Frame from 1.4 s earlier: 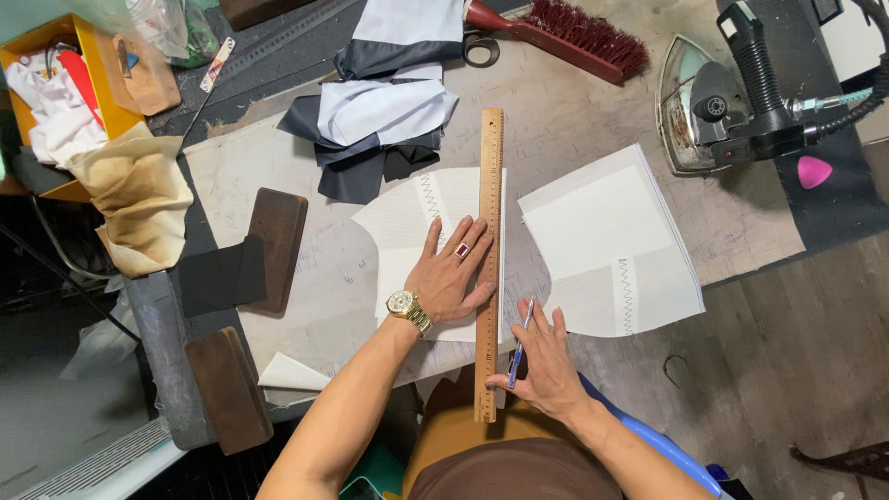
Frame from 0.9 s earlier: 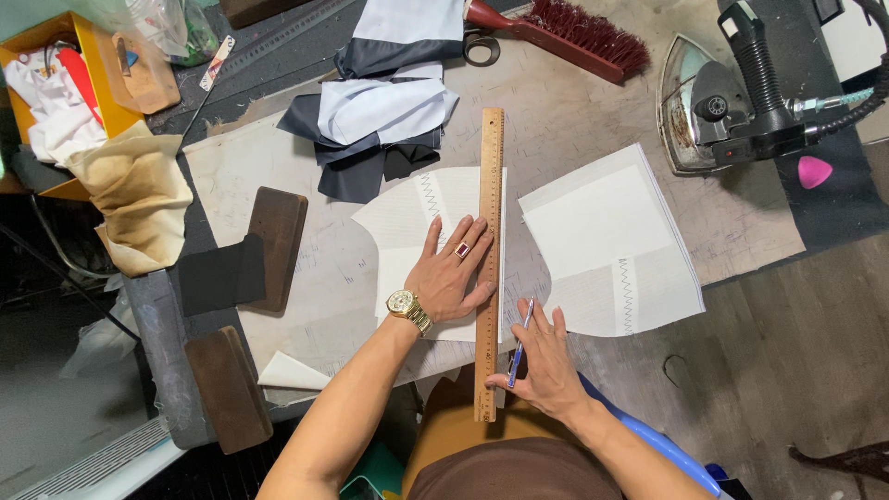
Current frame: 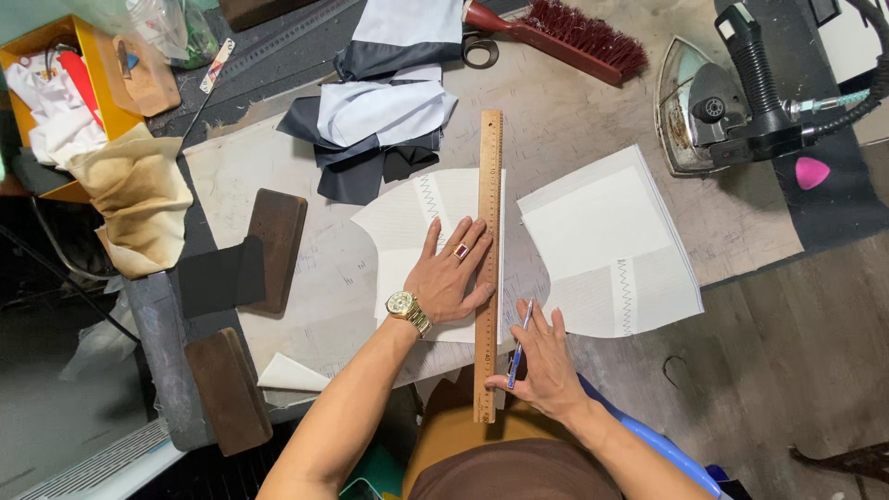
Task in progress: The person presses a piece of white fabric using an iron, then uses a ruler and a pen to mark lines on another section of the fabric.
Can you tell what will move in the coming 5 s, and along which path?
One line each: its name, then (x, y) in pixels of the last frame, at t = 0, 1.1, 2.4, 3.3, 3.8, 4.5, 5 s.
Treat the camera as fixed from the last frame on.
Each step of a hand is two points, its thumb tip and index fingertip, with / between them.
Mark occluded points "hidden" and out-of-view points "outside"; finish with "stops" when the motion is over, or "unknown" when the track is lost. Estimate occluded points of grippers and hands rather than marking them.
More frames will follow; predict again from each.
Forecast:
blue ballpoint pen: (521, 344) (520, 345) (521, 345) (521, 346) (521, 345) (545, 330) (531, 373)
right hand: (484, 386)/(509, 329) (484, 380)/(508, 329) (486, 381)/(508, 328) (485, 382)/(507, 325) (486, 382)/(507, 326) (522, 323)/(517, 315) (508, 370)/(503, 366)

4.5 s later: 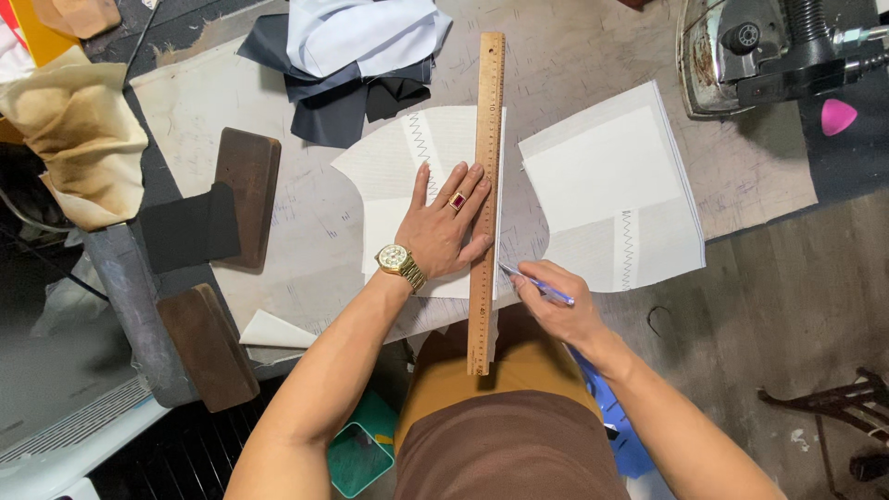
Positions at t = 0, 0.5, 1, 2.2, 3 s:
long wooden ruler: (485, 204) (485, 204) (484, 205) (481, 215) (310, 287)
blue ballpoint pen: (540, 286) (524, 330) (525, 301) (552, 57) hidden
left hand: (489, 238)/(487, 183) (490, 240)/(487, 185) (489, 239)/(487, 184) (483, 244)/(483, 193) (320, 308)/(306, 282)
right hand: (516, 279)/(511, 270) (500, 327)/(495, 323) (504, 311)/(492, 304) (526, 75)/(527, 108) outside

